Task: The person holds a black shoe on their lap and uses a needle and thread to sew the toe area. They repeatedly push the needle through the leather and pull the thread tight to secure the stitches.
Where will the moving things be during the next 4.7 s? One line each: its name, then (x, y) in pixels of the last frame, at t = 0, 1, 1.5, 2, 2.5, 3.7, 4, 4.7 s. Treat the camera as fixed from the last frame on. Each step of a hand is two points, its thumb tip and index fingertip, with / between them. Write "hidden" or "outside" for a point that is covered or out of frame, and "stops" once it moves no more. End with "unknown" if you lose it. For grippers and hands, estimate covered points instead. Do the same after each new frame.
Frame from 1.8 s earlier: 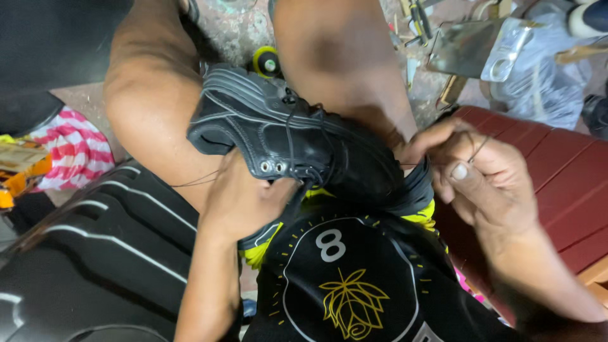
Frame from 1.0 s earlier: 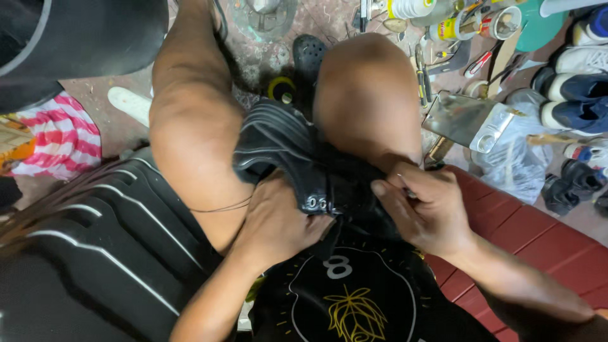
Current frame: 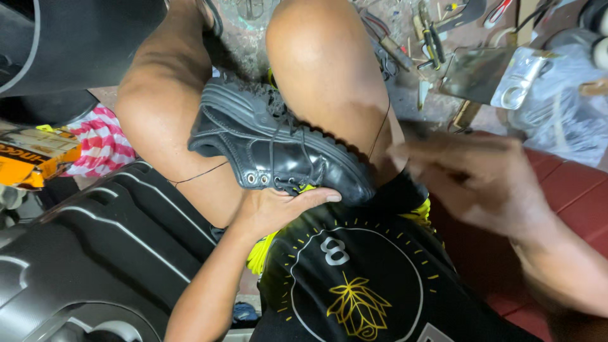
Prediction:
black leather shoe: (280, 145) (281, 139) (272, 135) (273, 137) (300, 146) (343, 135) (333, 135) (293, 146)
stitching awl needle: (447, 173) (373, 164) (365, 162) (391, 158) (417, 153) (466, 125) (456, 125) (428, 148)
black sewing thread: (199, 175) (199, 175) (199, 175) (199, 175) (212, 179) (230, 181) (230, 182) hidden
left hand: (336, 198)/(326, 179) (344, 191)/(331, 166) (344, 189)/(328, 162) (344, 190)/(325, 162) (170, 193)/(172, 206) (193, 204)/(194, 203) (208, 213)/(181, 182) (249, 169)/(257, 167)
right hand: (419, 164)/(400, 147) (408, 186)/(381, 160) (400, 178)/(375, 157) (388, 177)/(375, 165) (410, 170)/(399, 160) (448, 134)/(439, 135) (439, 140)/(431, 139) (416, 155)/(407, 151)

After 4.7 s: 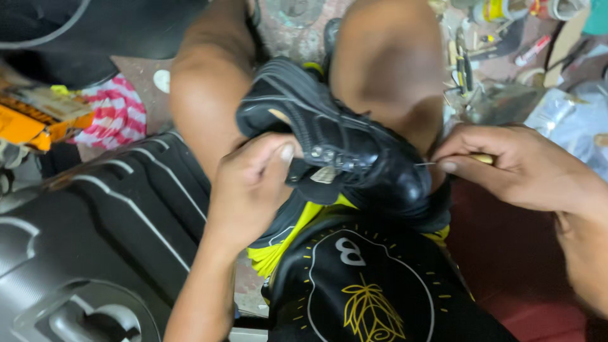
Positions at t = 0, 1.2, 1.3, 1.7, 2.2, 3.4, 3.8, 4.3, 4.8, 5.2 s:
black leather shoe: (333, 141) (321, 162) (323, 160) (322, 168) (324, 170) (314, 158) (309, 144) (317, 153) (312, 156) (331, 167)
stitching awl needle: (461, 161) (400, 195) (405, 193) (401, 192) (405, 192) (442, 184) (439, 192) (442, 141) (442, 204) (435, 198)
black sewing thread: hidden (425, 145) (422, 137) (415, 129) (421, 126) (410, 143) (403, 167) (430, 220) (420, 214) (427, 158)
left hand: (286, 157)/(292, 157) (333, 193)/(336, 186) (333, 194)/(332, 193) (332, 196)/(322, 205) (335, 192)/(332, 196) (404, 190)/(406, 177) (378, 192)/(400, 147) (430, 230)/(393, 129) (419, 215)/(382, 121) (282, 183)/(283, 166)
right hand: (448, 166)/(439, 161) (408, 204)/(409, 190) (414, 204)/(415, 190) (412, 203)/(411, 185) (423, 194)/(425, 186) (430, 214)/(461, 178) (427, 210)/(417, 187) (436, 178)/(423, 164) (453, 208)/(437, 185) (442, 213)/(438, 163)

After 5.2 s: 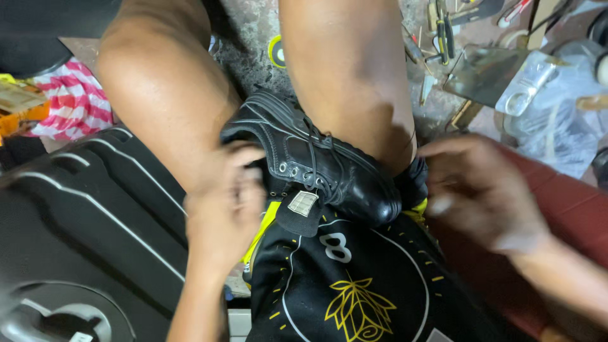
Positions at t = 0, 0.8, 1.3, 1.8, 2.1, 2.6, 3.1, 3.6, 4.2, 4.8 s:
black leather shoe: (312, 160) (301, 155) (310, 160) (305, 158) (304, 157) (286, 154) (277, 150) (277, 147) (281, 137) (278, 135)
stitching awl needle: (420, 188) (408, 177) (406, 183) (432, 197) (411, 188) (365, 173) (379, 147) (485, 125) (369, 172) (363, 172)
black sewing thread: (413, 147) (206, 172) stops
left hand: (258, 179)/(258, 160) (126, 181)/(124, 168) (306, 186)/(286, 192) (294, 176)/(295, 169) (289, 178)/(290, 171) (300, 193)/(299, 178) (341, 200)/(335, 175) (329, 196)/(316, 181) (332, 188)/(317, 171) (337, 191)/(311, 157)
right hand: (427, 206)/(424, 153) (370, 212)/(379, 161) (368, 218)/(376, 166) (417, 237)/(401, 149) (401, 208)/(401, 182) (350, 181)/(368, 190) (366, 156)/(374, 176) (459, 117)/(451, 100) (397, 179)/(373, 164) (398, 186)/(377, 168)

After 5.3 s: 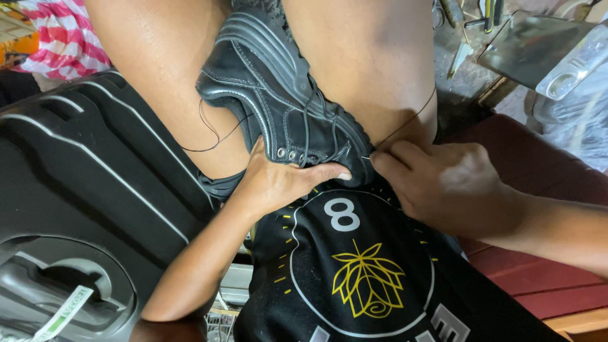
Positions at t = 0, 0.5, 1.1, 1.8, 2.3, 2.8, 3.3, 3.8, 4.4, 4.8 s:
black leather shoe: (283, 109) (307, 114) (327, 113) (319, 124) (322, 123) (326, 136) (311, 125) (308, 119) (310, 127) (309, 116)
stitching awl needle: (368, 158) (412, 157) (447, 152) (432, 164) (436, 164) (408, 176) (395, 164) (397, 163) (451, 147) (447, 165)
black sewing thread: (211, 138) (238, 161) (205, 132) (207, 126) (248, 148) (219, 153) (208, 140) (209, 136) (415, 136) (408, 137)
left hand: (347, 178)/(326, 146) (211, 156)/(213, 165) (240, 179)/(231, 179) (279, 157)/(262, 140) (204, 170)/(222, 179) (326, 163)/(329, 149) (324, 159)/(329, 153) (325, 157)/(326, 152) (311, 158)/(318, 143) (393, 220)/(381, 179)
right hand: (390, 173)/(385, 160) (411, 164)/(418, 157) (433, 165)/(431, 154) (421, 170)/(424, 155) (428, 173)/(426, 159) (431, 194)/(417, 177) (426, 183)/(415, 168) (426, 183)/(416, 168) (446, 159)/(500, 152) (435, 176)/(483, 166)

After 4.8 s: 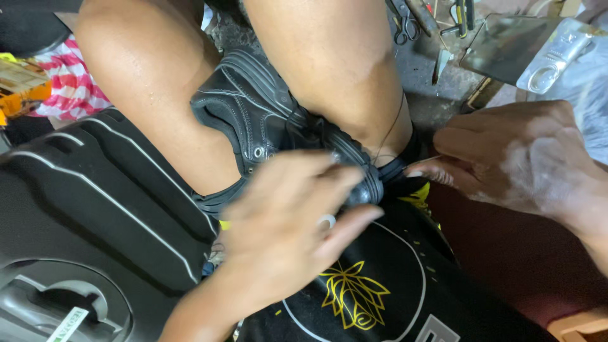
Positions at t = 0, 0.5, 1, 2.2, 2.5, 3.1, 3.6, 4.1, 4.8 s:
black leather shoe: (277, 123) (280, 111) (278, 119) (290, 134) (291, 131) (298, 126) (291, 130) (291, 133) (292, 135)
stitching awl needle: (427, 161) (411, 170) (405, 152) (395, 169) (398, 163) (399, 161) (413, 171) (405, 160) hidden
black sewing thread: (388, 138) (386, 167) (399, 205) (402, 123) (245, 158) (187, 149) stops
left hand: (368, 216)/(350, 176) (357, 156)/(363, 118) (401, 214)/(371, 93) (280, 167)/(261, 168) (214, 155)/(204, 169) (251, 172)/(253, 138) (289, 163)/(287, 150) (284, 157)/(278, 150) (296, 174)/(283, 167)
right hand: (417, 173)/(463, 160) (395, 186)/(391, 159) (414, 159)/(409, 146) (359, 204)/(369, 147) (356, 201)/(369, 143) (363, 201)/(377, 141) (403, 215)/(401, 124) (393, 171)/(403, 167) (342, 162)/(366, 173)

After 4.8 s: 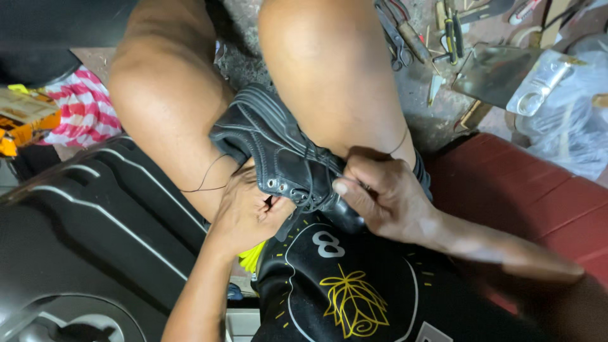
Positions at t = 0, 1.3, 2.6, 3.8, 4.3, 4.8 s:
stitching awl needle: hidden (357, 190) (376, 182) (376, 184) (364, 181) (360, 183)
black sewing thread: (207, 181) (207, 181) (215, 175) (185, 195) (202, 184) (202, 180)
left hand: (295, 197)/(282, 191) (324, 205)/(314, 187) (218, 190)/(214, 195) (287, 180)/(285, 174) (306, 190)/(307, 174) (306, 187)/(308, 174)
right hand: (338, 185)/(361, 195) (398, 204)/(366, 182) (380, 187)/(384, 178) (391, 189)/(385, 179) (391, 191)/(386, 183) (377, 194)/(364, 170)

